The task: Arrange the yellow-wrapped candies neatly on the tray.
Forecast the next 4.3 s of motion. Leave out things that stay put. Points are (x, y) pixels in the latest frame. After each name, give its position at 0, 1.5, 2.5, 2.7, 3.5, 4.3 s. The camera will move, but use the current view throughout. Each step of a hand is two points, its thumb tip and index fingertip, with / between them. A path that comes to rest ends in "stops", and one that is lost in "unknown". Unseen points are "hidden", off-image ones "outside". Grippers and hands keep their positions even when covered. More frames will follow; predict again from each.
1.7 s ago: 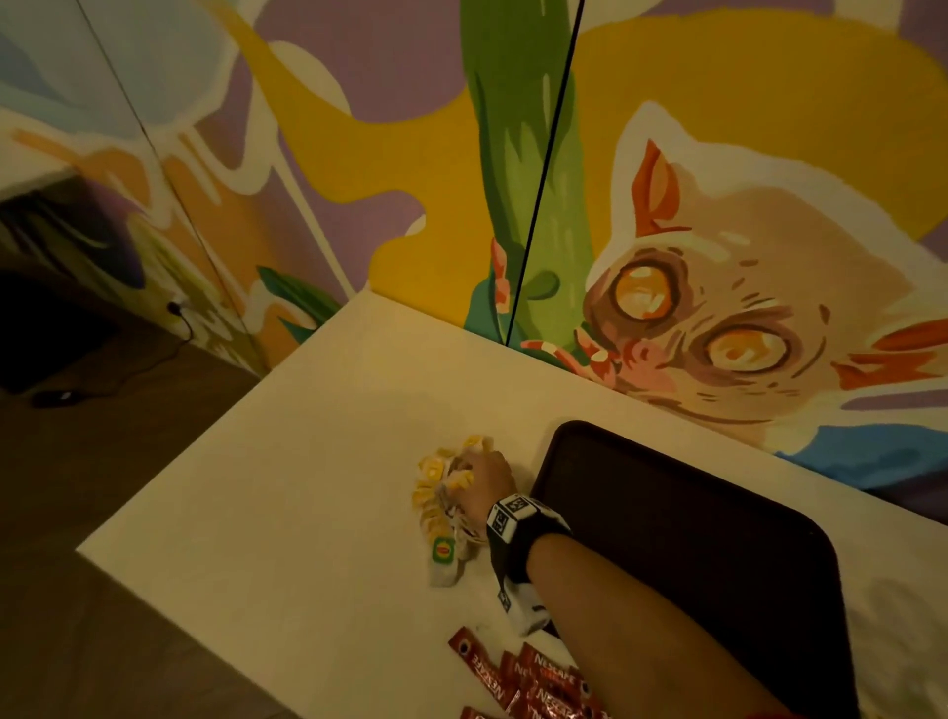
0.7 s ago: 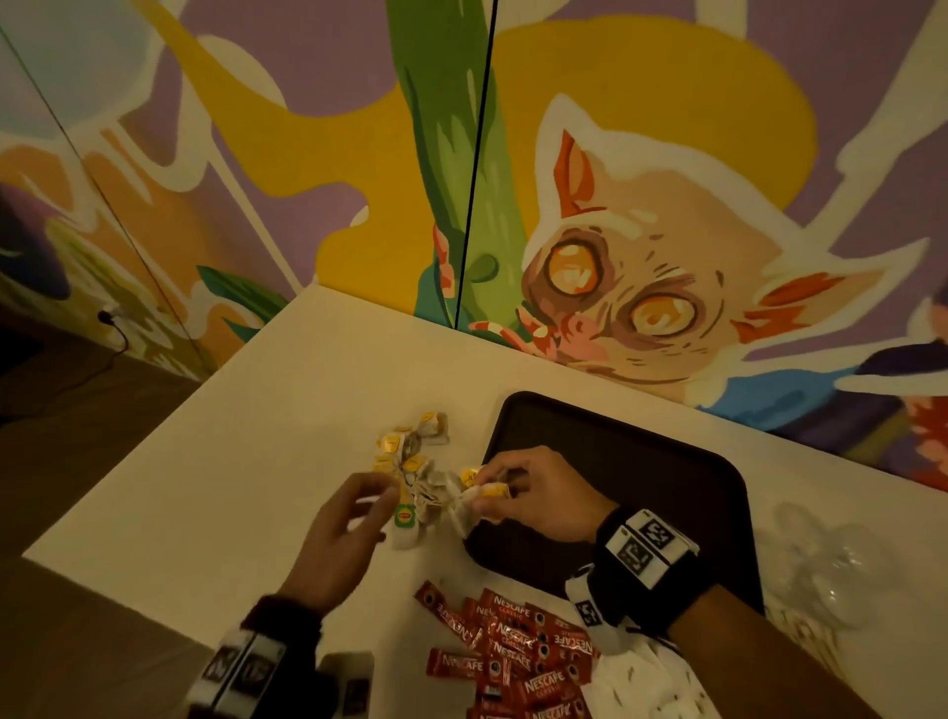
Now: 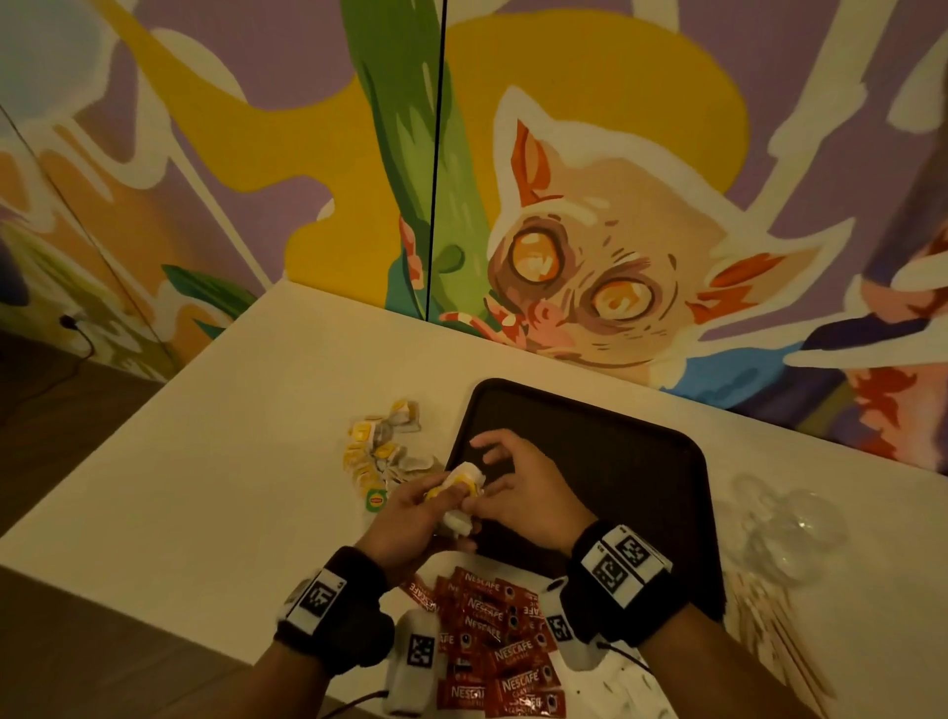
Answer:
bunch of yellow-and-white packets: (456, 492) (440, 500) (466, 452) (461, 435) (476, 435) (485, 446)
yellow-and-white packet: hidden (470, 473) (510, 459) (512, 451) (524, 437) (528, 432)
left hand: (465, 485)/(478, 488) (449, 454)/(471, 453) (505, 448)/(508, 447) (498, 431)/(498, 438) (509, 429)/(515, 428) (525, 452)/(527, 437)
right hand: (463, 505)/(467, 448) (499, 457)/(500, 455) (529, 447)/(525, 444) (536, 441)/(529, 438) (541, 422)/(534, 411) (542, 428)/(535, 415)

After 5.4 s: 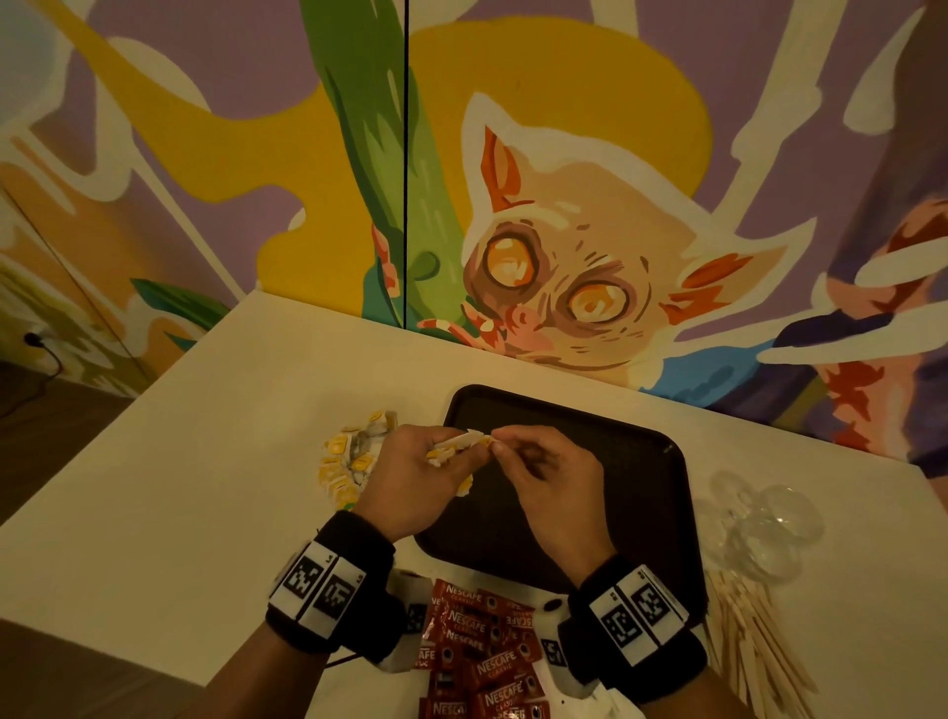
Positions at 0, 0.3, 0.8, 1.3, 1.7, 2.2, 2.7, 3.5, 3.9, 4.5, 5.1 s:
bunch of yellow-and-white packets: (447, 451) (444, 453) (452, 461) (439, 438) (426, 436) (384, 429) (388, 424) (435, 422) (454, 441) (442, 438) (448, 420)
yellow-and-white packet: (477, 440) (478, 446) (500, 466) (485, 438) (469, 437) (477, 389) stops
yellow-and-white packet: hidden hidden hidden hidden hidden hidden hidden hidden (469, 432) (489, 428) (490, 431)
left hand: (487, 441)/(490, 452) (483, 445)/(488, 463) (492, 454)/(497, 475) (475, 429)/(484, 433) (461, 425)/(464, 430) (403, 416)/(418, 427) (409, 413)/(422, 427) (434, 408)/(449, 411) (465, 415)/(477, 420) (458, 445)/(469, 429) (485, 425)/(487, 425)
right hand: (495, 449)/(494, 433) (499, 455)/(499, 449) (521, 424)/(506, 419) (497, 436)/(478, 423) (474, 439)/(466, 429) (478, 386)/(480, 390) (476, 399)/(479, 398) (486, 393)/(486, 394) (470, 431)/(470, 426) (499, 423)/(503, 418) (495, 444)/(499, 436)

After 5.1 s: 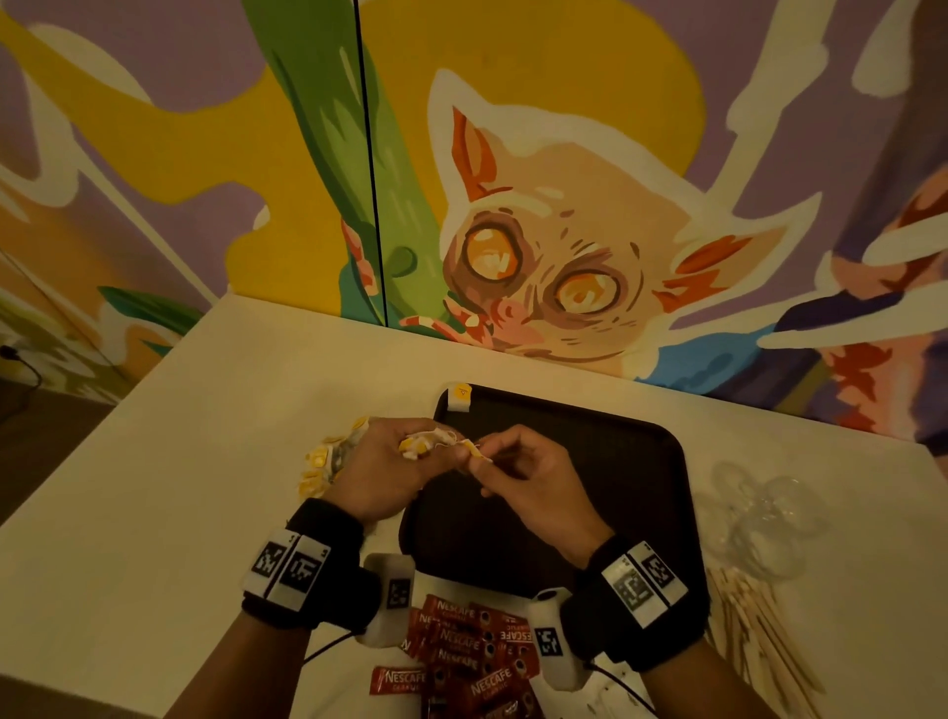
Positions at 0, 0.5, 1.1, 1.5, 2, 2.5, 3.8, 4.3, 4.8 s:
bunch of yellow-and-white packets: (422, 442) (426, 442) (432, 446) (435, 444) (451, 451) (442, 407) (414, 424) (417, 422) (426, 423)
yellow-and-white packet: (468, 451) (467, 464) (468, 461) (473, 459) (492, 467) (488, 415) (483, 399) stops
left hand: (462, 445)/(466, 444) (465, 461)/(470, 452) (464, 461)/(470, 452) (464, 459)/(477, 451) (485, 465)/(496, 454) (476, 405)/(483, 383) (415, 402)/(427, 410) (419, 405)/(433, 410) (434, 409)/(448, 415)
right hand: (474, 464)/(478, 455) (480, 468)/(471, 449) (497, 466)/(490, 463) (512, 454)/(499, 451) (503, 415)/(499, 414) (488, 416)/(477, 410) (489, 396)/(489, 406) (488, 397)/(489, 406) (477, 386)/(475, 389)

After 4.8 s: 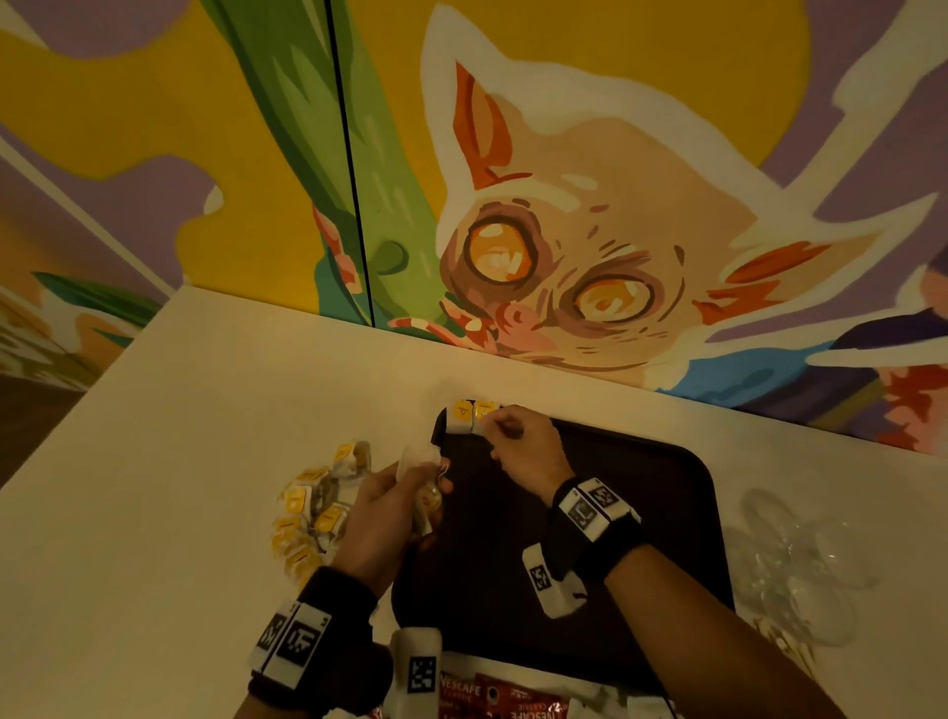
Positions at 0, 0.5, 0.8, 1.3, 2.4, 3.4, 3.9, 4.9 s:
bunch of yellow-and-white packets: (422, 482) (444, 546) (428, 579) (427, 530) (438, 544) (433, 536) (447, 564) (421, 522)
yellow-and-white packet: hidden (455, 504) (492, 513) (497, 525) (513, 515) (497, 533) (529, 558) (483, 528)
left hand: (432, 464)/(450, 468) (468, 506)/(481, 537) (442, 534)/(467, 534) (483, 516)/(488, 510) (496, 520)/(506, 511) (486, 524)/(494, 513) (515, 557)/(534, 535) (474, 499)/(488, 489)
right hand: (483, 420)/(480, 421) (468, 497)/(459, 487) (506, 497)/(492, 486) (503, 514)/(491, 499) (524, 522)/(523, 500) (546, 533)/(536, 528) (530, 507)/(519, 493) (492, 520)/(482, 504)

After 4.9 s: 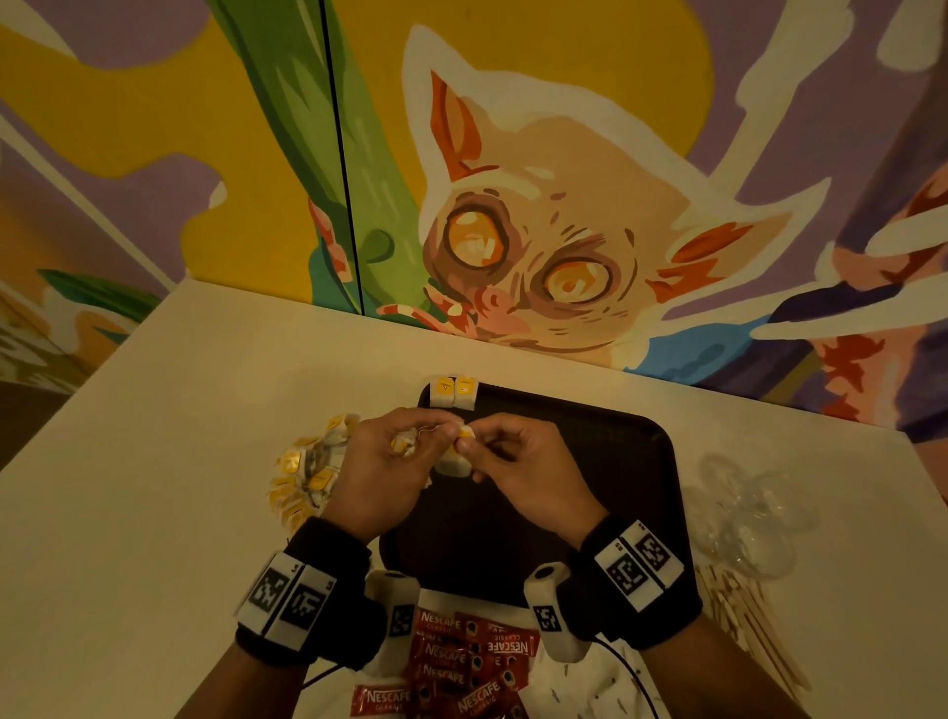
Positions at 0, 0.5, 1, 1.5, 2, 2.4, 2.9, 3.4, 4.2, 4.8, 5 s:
bunch of yellow-and-white packets: (403, 443) (388, 427) (367, 438) (371, 428) (370, 433) (386, 439) (400, 454) (407, 445) (411, 452) (424, 458) (420, 453)
yellow-and-white packet: (456, 452) (434, 428) (437, 401) stops
yellow-and-white packet: hidden hidden hidden hidden hidden hidden (426, 440) (450, 425) (457, 450) (474, 460) (476, 454)
left hand: (448, 424)/(460, 416) (422, 405)/(427, 398) (389, 414)/(398, 415) (396, 407)/(405, 409) (390, 408)/(402, 413) (373, 390)/(404, 410) (397, 408)/(426, 428) (451, 422)/(457, 434) (460, 444)/(471, 440) (472, 454)/(479, 442) (474, 449)/(484, 435)
right hand: (464, 444)/(455, 434) (439, 422)/(429, 416) (434, 394)/(439, 402) (440, 400)/(443, 393) (450, 399)/(453, 394) (422, 386)/(423, 390) (424, 443)/(422, 432) (457, 453)/(454, 439) (479, 443)/(470, 432) (488, 424)/(482, 427) (483, 423)/(474, 426)

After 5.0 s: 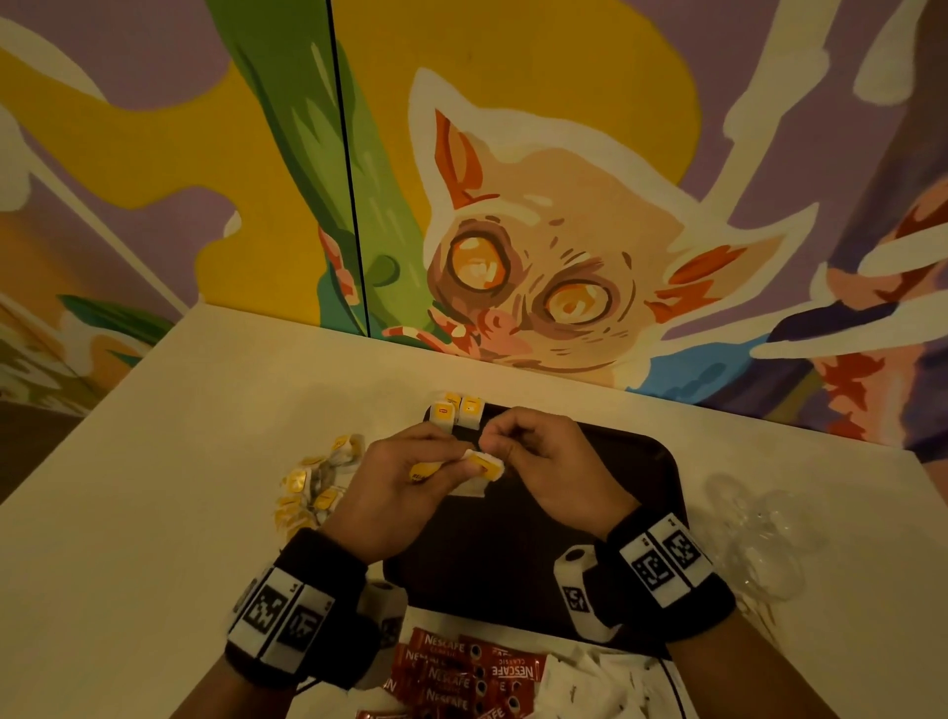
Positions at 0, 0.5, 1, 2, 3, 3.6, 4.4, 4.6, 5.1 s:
bunch of yellow-and-white packets: (424, 470) (409, 454) (387, 452) (403, 458) (430, 468) (440, 502) (423, 513) (431, 498) (420, 498)
yellow-and-white packet: (478, 471) (458, 444) (467, 429) (469, 420) stops
yellow-and-white packet: hidden hidden hidden hidden hidden (445, 488) (470, 514) stops
left hand: (476, 466)/(486, 452) (452, 434)/(451, 428) (413, 426)/(419, 436) (408, 449)/(407, 428) (413, 420)/(450, 434) (428, 445)/(467, 464) (447, 466)/(454, 472) (468, 488)/(475, 483) (467, 499)/(462, 498)
right hand: (485, 441)/(477, 444) (479, 438)/(457, 429) (472, 424)/(470, 416) (466, 418)/(483, 413) (435, 480)/(423, 445) (444, 502)/(431, 471) (468, 507)/(468, 488) (474, 498)/(470, 480) (482, 508)/(478, 505)

